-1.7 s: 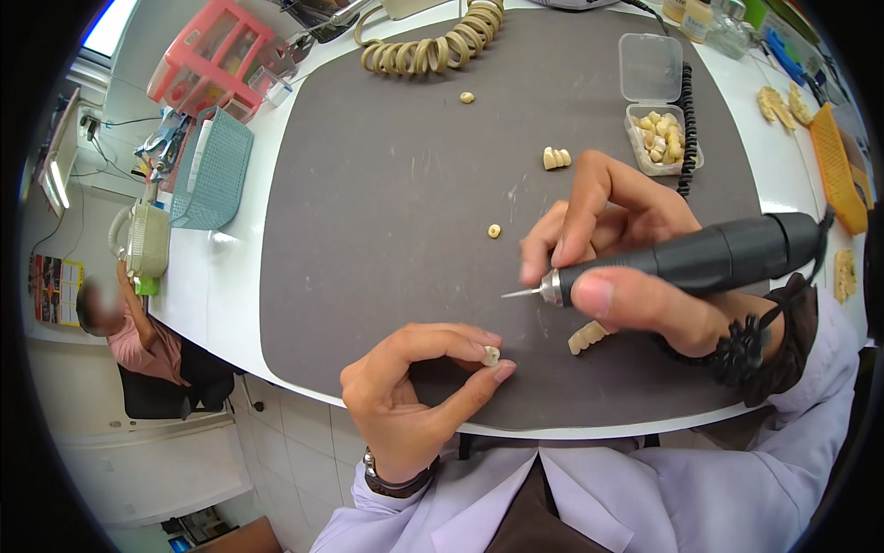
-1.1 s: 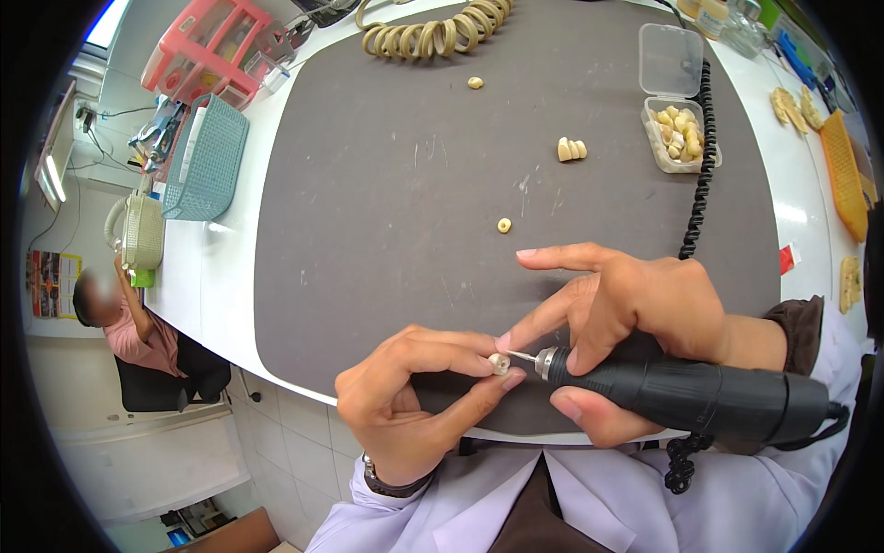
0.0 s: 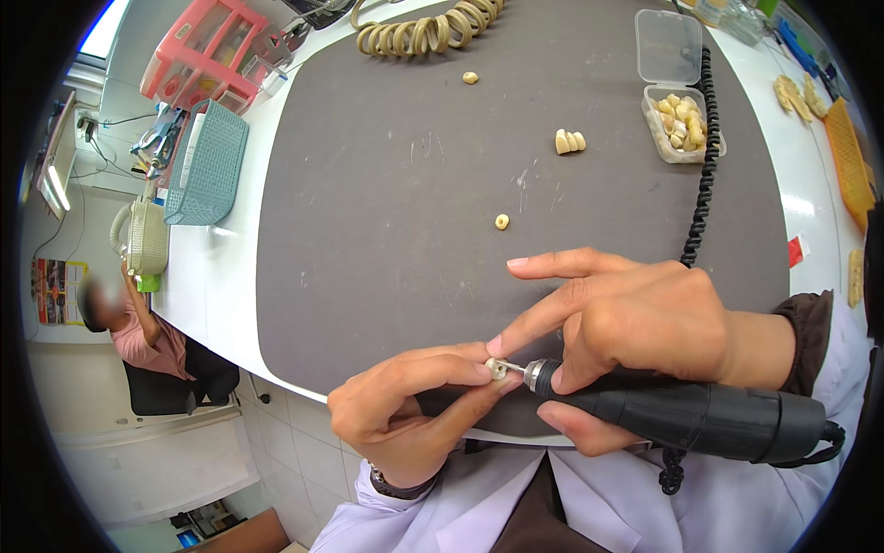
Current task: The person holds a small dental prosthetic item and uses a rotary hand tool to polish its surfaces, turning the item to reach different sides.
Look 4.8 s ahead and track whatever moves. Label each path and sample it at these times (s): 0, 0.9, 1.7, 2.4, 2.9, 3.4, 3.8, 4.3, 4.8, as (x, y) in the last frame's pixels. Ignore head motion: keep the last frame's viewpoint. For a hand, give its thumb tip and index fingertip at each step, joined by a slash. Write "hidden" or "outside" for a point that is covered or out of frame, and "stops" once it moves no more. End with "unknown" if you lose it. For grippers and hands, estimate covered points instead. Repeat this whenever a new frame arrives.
black rotary hand tool: (680, 413) (680, 416) (682, 413) (683, 412) (681, 412) (679, 415) (681, 409) (685, 412) (683, 392)
left hand: (505, 373)/(479, 360) (500, 371)/(477, 359) (500, 369)/(477, 356) (503, 365)/(466, 346) (503, 367)/(467, 347) (504, 372)/(469, 350) (504, 369)/(469, 347) (502, 368)/(469, 344) (507, 362)/(475, 341)
right hand: (542, 402)/(582, 386) (539, 407)/(579, 395) (540, 398)/(574, 390) (539, 404)/(588, 387) (543, 411)/(576, 395) (541, 417)/(579, 395) (546, 412)/(585, 384) (546, 409)/(585, 391) (543, 395)/(580, 368)

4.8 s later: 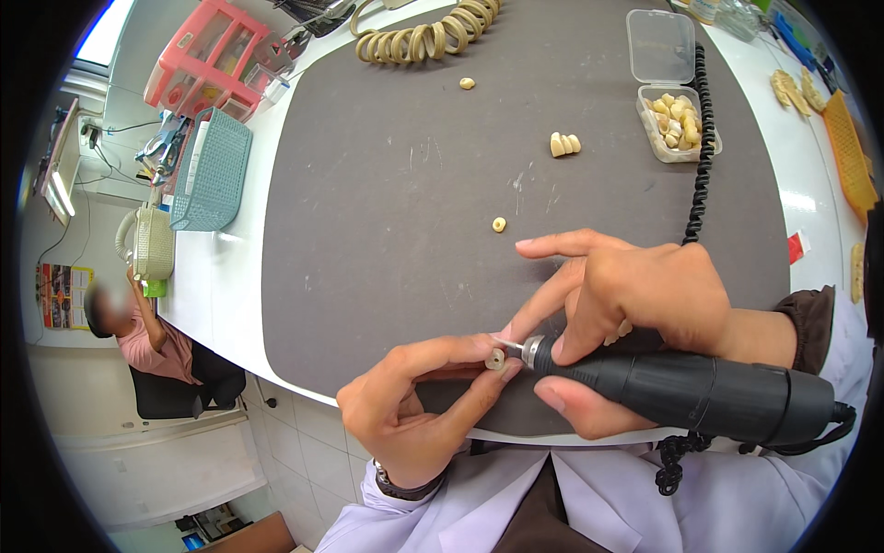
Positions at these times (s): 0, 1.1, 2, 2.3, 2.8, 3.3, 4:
black rotary hand tool: (680, 388) (669, 417) stops
left hand: (507, 361)/(475, 341) (511, 360)/(478, 352) (513, 360)/(480, 358) unknown
right hand: (541, 393)/(576, 366) (542, 418)/(578, 401) (541, 412)/(594, 400) (544, 415)/(597, 403) (543, 416)/(592, 401) (537, 423)/(574, 405) (539, 425)/(573, 405)

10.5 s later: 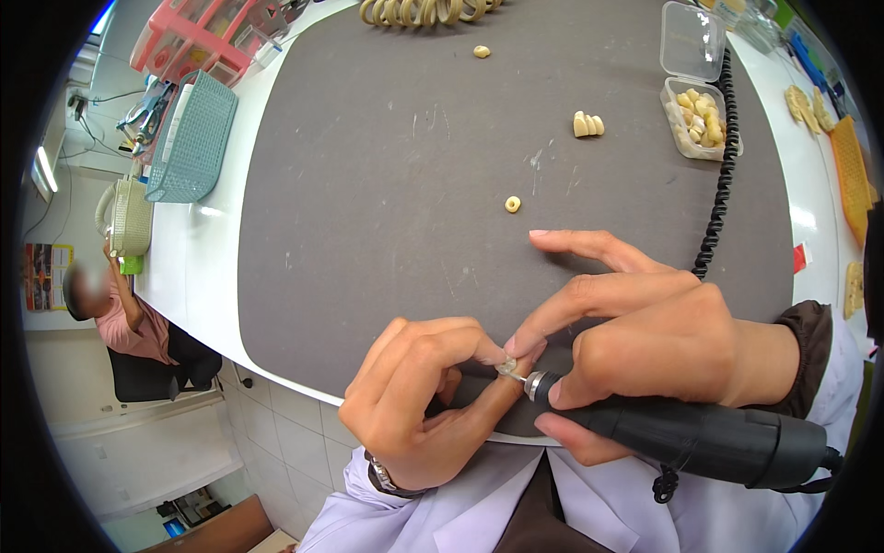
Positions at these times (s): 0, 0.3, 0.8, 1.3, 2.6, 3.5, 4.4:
small white dental crown: (506, 365) (505, 364) (505, 363) (508, 334) (483, 339) (512, 360) (519, 370)
black rotary hand tool: (680, 431) (679, 430) (681, 426) (697, 382) (695, 397) (673, 425) (672, 435)
right hand: (550, 423)/(580, 408) (549, 423)/(578, 404) (548, 417)/(588, 399) (589, 374)/(628, 326) (554, 389)/(598, 365) (552, 415)/(582, 402) (555, 417)/(585, 410)

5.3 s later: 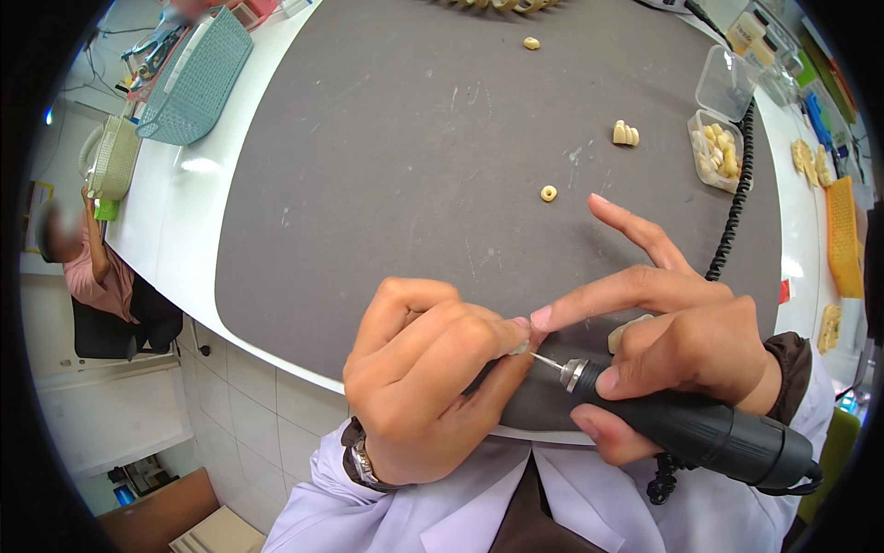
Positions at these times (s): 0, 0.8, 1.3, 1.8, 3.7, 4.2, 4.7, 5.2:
small white dental crown: (519, 347) hidden hidden hidden hidden (513, 345) (514, 334) (537, 310)
black rotary hand tool: (688, 424) (676, 427) (677, 428) (684, 424) (685, 425) (686, 423) (692, 412) (708, 375)
right hand: (574, 408)/(615, 393) (558, 403)/(594, 394) (556, 400)/(588, 393) (564, 395)/(600, 388) (556, 397)/(595, 389) (564, 394)/(602, 390) (573, 390)/(614, 375) (597, 354)/(655, 306)

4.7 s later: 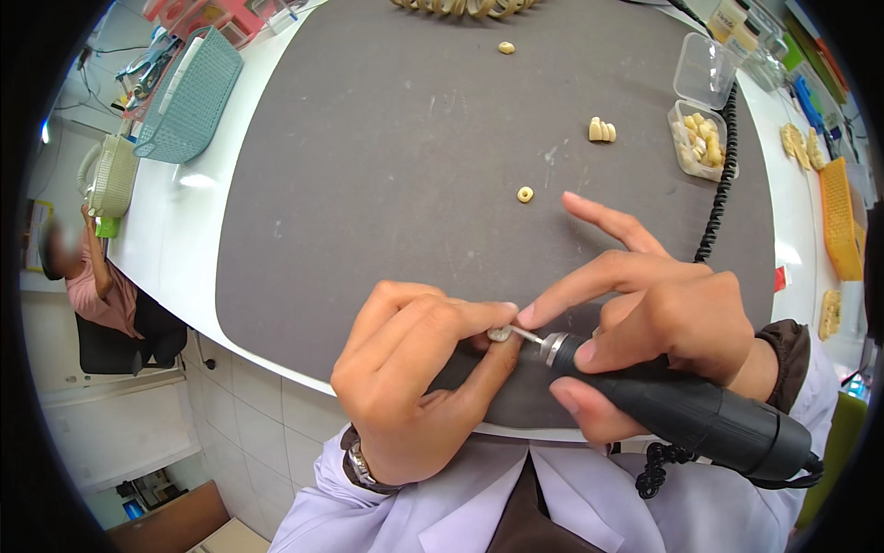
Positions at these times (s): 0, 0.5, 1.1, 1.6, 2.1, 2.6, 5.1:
small white dental crown: (499, 333) (520, 309) (522, 328) (519, 333) stops
black rotary hand tool: (678, 405) (691, 366) (678, 406) (674, 417) (685, 409) stops
left hand: (496, 338)/(499, 309) (503, 325)/(504, 293) (516, 343)/(497, 316) stops
right hand: (557, 386)/(594, 369) (578, 349)/(629, 299) (558, 391)/(596, 367) (555, 391)/(598, 377) (574, 396)/(602, 376) (568, 394)/(596, 380) (574, 394)/(612, 389)

